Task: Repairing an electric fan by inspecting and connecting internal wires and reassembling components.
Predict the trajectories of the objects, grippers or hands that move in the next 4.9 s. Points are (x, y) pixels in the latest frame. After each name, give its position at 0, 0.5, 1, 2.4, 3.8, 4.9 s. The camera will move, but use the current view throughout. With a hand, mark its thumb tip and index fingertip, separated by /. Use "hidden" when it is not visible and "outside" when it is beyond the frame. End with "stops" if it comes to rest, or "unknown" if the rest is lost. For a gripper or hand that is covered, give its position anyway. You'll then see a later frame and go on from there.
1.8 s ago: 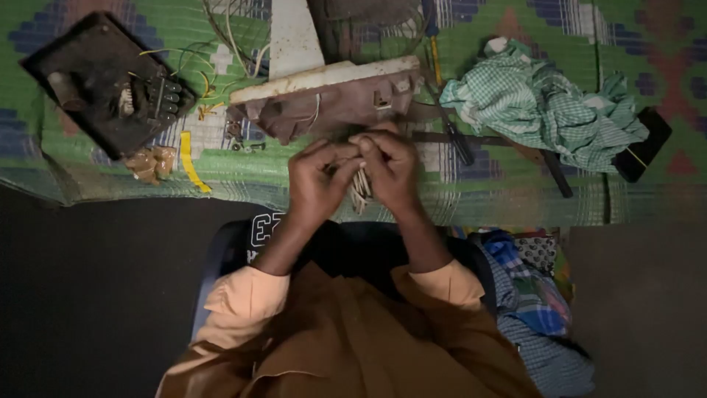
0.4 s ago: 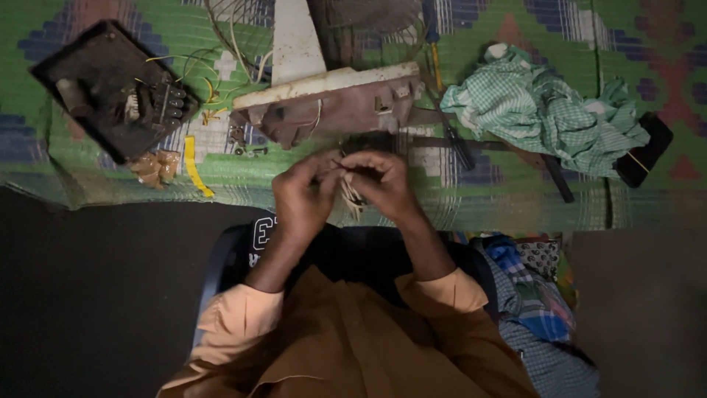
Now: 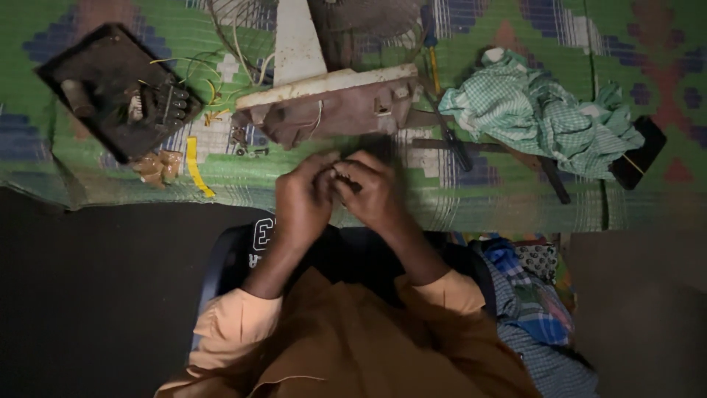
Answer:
coiled white wire: (337, 184) (349, 201) (355, 198) (358, 186) (352, 184) (369, 186)
left hand: (326, 171)/(334, 153) (324, 168)/(332, 141) (349, 173)/(346, 166) (353, 168)/(360, 160) (336, 181)/(344, 185) (335, 198)/(345, 190)
right hand: (336, 178)/(339, 167) (351, 174)/(351, 172) (354, 169)/(356, 167) (370, 163)/(371, 140) (353, 173)/(359, 167) (380, 192)/(376, 185)

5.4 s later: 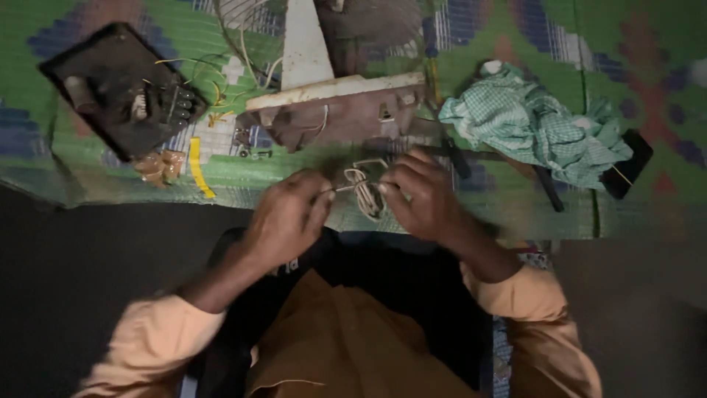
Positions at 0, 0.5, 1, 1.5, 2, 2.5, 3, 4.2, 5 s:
coiled white wire: (366, 192) (344, 228) (356, 200) (341, 194) (343, 198) (346, 227) (348, 216) (354, 214) (355, 215)
left hand: (327, 196)/(326, 190) (338, 191)/(342, 191) (364, 212)/(364, 184) (347, 204)/(339, 180) (336, 198)/(338, 187) (337, 206)/(346, 203) (332, 185)/(343, 190) (346, 197)/(343, 188) (344, 198)/(343, 190)
right hand: (383, 185)/(388, 184) (351, 216)/(359, 215) (371, 186)/(374, 201) (359, 200)/(357, 194) (365, 186)/(359, 177) (360, 180)/(357, 179) (380, 174)/(369, 174) (360, 187)/(357, 184) (354, 200)/(356, 180)

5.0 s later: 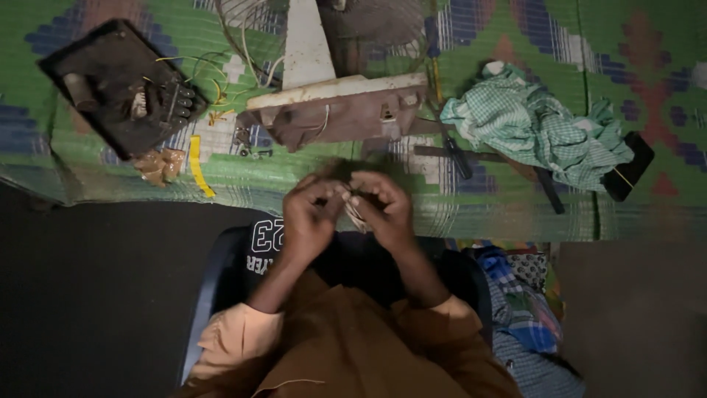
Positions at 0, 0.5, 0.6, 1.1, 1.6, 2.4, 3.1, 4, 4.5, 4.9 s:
coiled white wire: (355, 212) (354, 224) (350, 231) (342, 233) (344, 230) (344, 225) (347, 199) (341, 196) (345, 178) (345, 180)
left hand: (343, 195)/(342, 187) (343, 202)/(343, 194) (339, 203)/(343, 193) (346, 204)/(342, 181) (345, 199)/(340, 196) (336, 195)/(336, 191) (344, 201)/(343, 200) (334, 196)/(332, 192) (331, 179)/(327, 170) (336, 182)/(338, 183)
right hand: (354, 198)/(355, 177) (356, 192)/(356, 186) (353, 196)/(354, 189) (353, 202)/(346, 198) (351, 195)/(350, 194) (350, 200)/(353, 185) (353, 192)/(355, 189) (349, 183)/(346, 185) (342, 188)/(345, 176) (354, 184)/(351, 170)

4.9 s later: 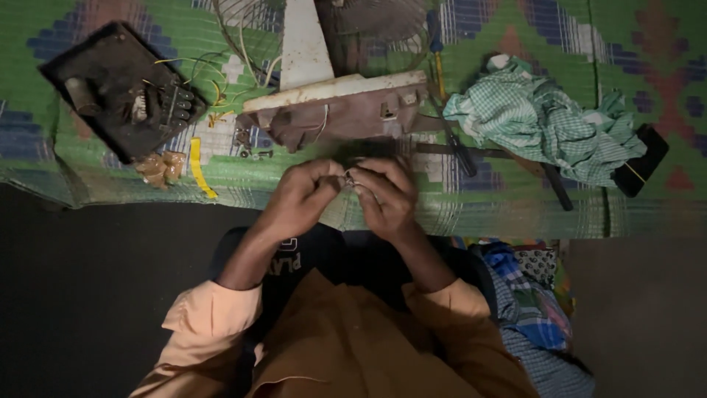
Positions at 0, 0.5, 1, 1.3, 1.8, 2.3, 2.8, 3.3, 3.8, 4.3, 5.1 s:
coiled white wire: (349, 180) (353, 176) (355, 190) (352, 191) (384, 248) (345, 154) (347, 152) (352, 150) (360, 158) (371, 165) (370, 164)
left hand: (340, 182)/(342, 182) (338, 182)/(342, 174) (341, 189)/(344, 183) (342, 186)/(345, 183) (367, 216)/(379, 212) (331, 158)/(337, 159) (335, 161)/(342, 165) (347, 168)/(351, 171) (355, 178)/(357, 170) (363, 183)/(362, 173) (359, 180)/(358, 168)
right hand: (358, 183)/(355, 170) (357, 187)/(358, 176) (361, 181)/(358, 170) (357, 181)/(358, 172) (378, 165)/(380, 158) (355, 161)/(355, 153) (349, 165)/(349, 158) (360, 171)/(367, 166) (369, 182)/(374, 173) (379, 185)/(383, 175) (373, 177)/(377, 171)

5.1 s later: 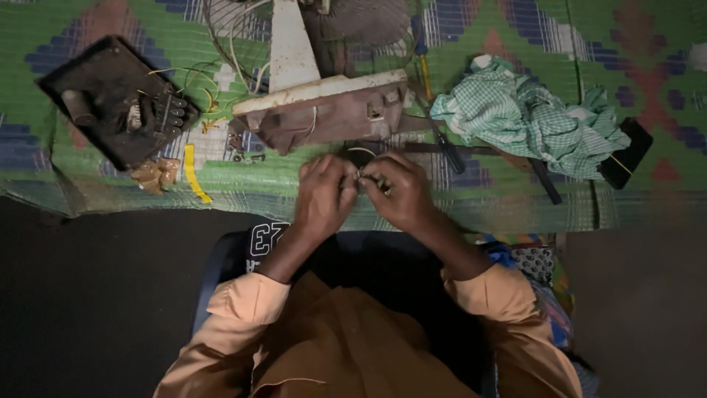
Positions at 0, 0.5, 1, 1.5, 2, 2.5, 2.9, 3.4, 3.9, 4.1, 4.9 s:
coiled white wire: (360, 166) (359, 168) (357, 170) (354, 176) (353, 175) (360, 171) (362, 174) (366, 174) (372, 181) (374, 181) (365, 183)
left hand: (350, 182)/(349, 170) (351, 184)/(349, 174) (348, 181)/(350, 177) (350, 182)/(351, 181) (349, 184)/(347, 181) (353, 181)/(348, 179) (358, 188)/(354, 186) (356, 189)/(359, 183) (363, 205)/(361, 191) (364, 207)/(361, 195) (364, 208)/(360, 189)
right hand: (364, 179)/(367, 172) (363, 177)/(366, 172) (361, 180)/(365, 169) (364, 182)/(366, 172) (361, 183)/(366, 179) (366, 177)/(369, 173) (373, 187)/(371, 184) (376, 184)/(376, 183) (381, 195)/(382, 190) (384, 191)/(385, 182) (381, 189)/(378, 168)

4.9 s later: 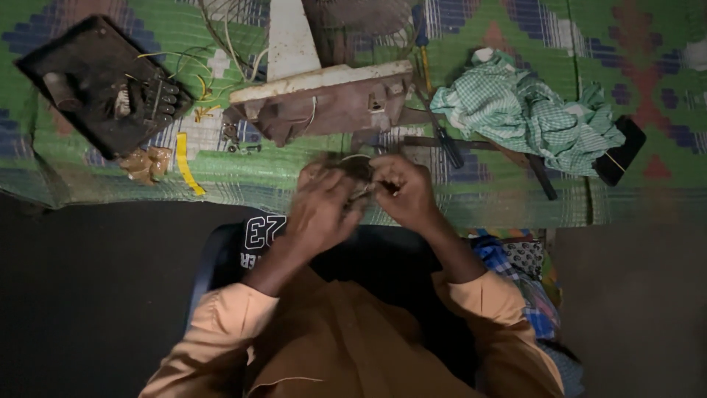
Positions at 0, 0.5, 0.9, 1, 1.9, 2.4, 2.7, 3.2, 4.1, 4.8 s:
coiled white wire: (361, 179) (360, 169) (358, 166) (361, 167) (358, 169) (360, 167) (363, 167) (368, 164) (379, 157) (374, 157)
left hand: (360, 204)/(357, 185) (357, 184)/(361, 180) (354, 184)/(355, 180) (353, 188)/(353, 186) (359, 189)/(359, 181) (357, 188)/(354, 191) (357, 194)/(367, 186) (361, 197)/(355, 192) (377, 191)/(376, 186) (371, 189)/(370, 178)
right hand: (377, 185)/(374, 164) (370, 186)/(371, 172) (369, 181)/(370, 176) (369, 182)/(371, 179) (368, 187)/(370, 183) (372, 183)/(375, 178) (377, 183)/(379, 179) (381, 176)/(384, 173) (391, 176)/(394, 172) (389, 172)/(390, 164)

